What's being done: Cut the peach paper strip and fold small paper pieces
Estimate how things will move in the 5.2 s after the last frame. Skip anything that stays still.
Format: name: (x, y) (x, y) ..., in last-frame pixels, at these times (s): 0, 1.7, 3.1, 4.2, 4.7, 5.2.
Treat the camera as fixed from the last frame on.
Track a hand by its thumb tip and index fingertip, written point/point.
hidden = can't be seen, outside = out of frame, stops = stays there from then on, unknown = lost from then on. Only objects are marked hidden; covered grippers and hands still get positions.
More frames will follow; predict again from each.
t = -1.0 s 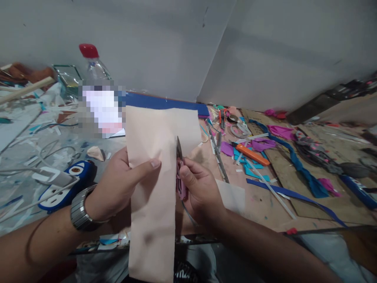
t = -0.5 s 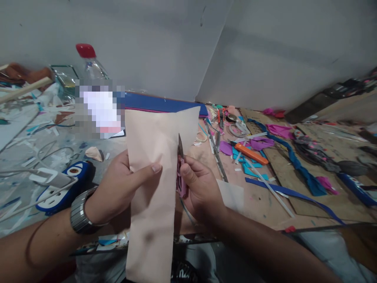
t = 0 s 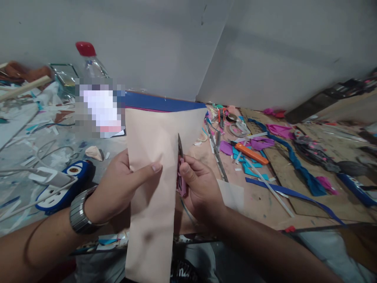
folded peach paper strip: (151, 191) (149, 197) (150, 201) (152, 204) (146, 194) (161, 108)
pink-handled thread snips: (181, 164) (180, 164) (184, 162) (186, 160) (176, 177) (249, 60)
left hand: (164, 162)/(160, 152) (158, 157)/(154, 141) (162, 162)/(156, 147) (167, 166)/(161, 153) (150, 139)/(147, 132) (149, 142)/(162, 163)
right hand: (180, 164)/(172, 154) (178, 165)/(168, 154) (182, 162)/(174, 153) (185, 157)/(178, 151) (152, 191)/(152, 182) (227, 48)/(231, 71)

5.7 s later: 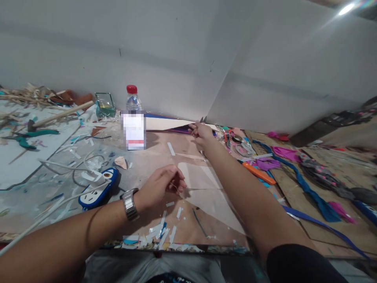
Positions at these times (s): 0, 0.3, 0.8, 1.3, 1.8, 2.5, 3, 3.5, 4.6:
folded peach paper strip: (168, 123) (180, 127) stops
pink-handled thread snips: (201, 123) (197, 146) (195, 153) (196, 154) stops
thin pale peach paper piece: (201, 189) (201, 189) (205, 185) (189, 169) (203, 164) (178, 207) (202, 181) (201, 154) (171, 174)
left hand: (180, 165)/(183, 180) (186, 183)/(184, 181) (175, 187)/(185, 173) (168, 170)/(176, 161) (162, 166)/(170, 159) (186, 187)/(180, 187) (194, 196)/(193, 183) (160, 147)/(148, 152) (180, 191)/(188, 169)
right hand: (192, 117)/(192, 119) (192, 146)/(193, 149) (192, 157)/(189, 154) (194, 168)/(181, 158) (248, 158)/(224, 148) (190, 167)/(185, 162) (231, 135)/(237, 126) (248, 158)/(253, 147) (220, 204)/(208, 186)

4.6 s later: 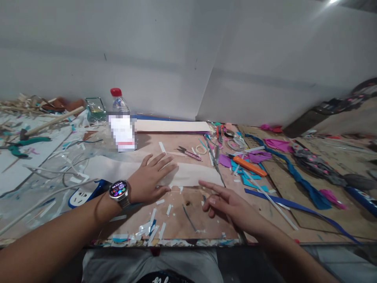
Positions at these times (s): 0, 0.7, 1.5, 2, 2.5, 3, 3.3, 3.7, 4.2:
thin pale peach paper piece: (159, 172) (144, 170) (133, 168) (135, 169) stops
left hand: (170, 188)/(178, 167) (168, 186)/(172, 171) (174, 191)/(169, 180) (174, 196)/(178, 177) (178, 197)/(180, 177) (184, 201)/(180, 179) (191, 198)/(184, 181) (189, 198)/(187, 177) (189, 198)/(183, 178)
right hand: (206, 198)/(198, 182) (195, 172)/(192, 167) (184, 172)/(178, 167) (184, 173)/(177, 169) (186, 171)/(181, 168) (186, 169)/(186, 170) (187, 169)/(186, 171) (188, 170)/(186, 171) (185, 172)/(182, 171)

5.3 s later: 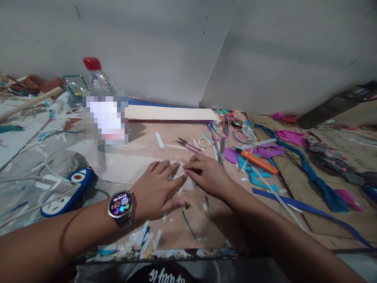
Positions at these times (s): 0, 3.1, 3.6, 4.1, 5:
thin pale peach paper piece: (127, 168) (134, 172) (135, 172) (131, 169) (128, 167)
right hand: (187, 170)/(182, 169) (195, 171)/(184, 171) stops

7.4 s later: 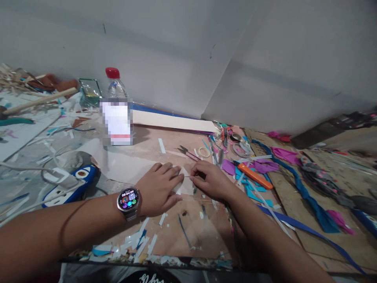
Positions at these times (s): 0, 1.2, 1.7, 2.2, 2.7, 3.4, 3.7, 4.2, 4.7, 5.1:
right hand: (192, 177)/(192, 178) (190, 175)/(186, 173) (190, 173)/(186, 170) (190, 174)/(185, 169) (189, 174)/(185, 168) (187, 172)/(184, 168) (188, 172)/(184, 169) (189, 173)/(184, 171) (191, 170)/(185, 168) (190, 170)/(186, 169)

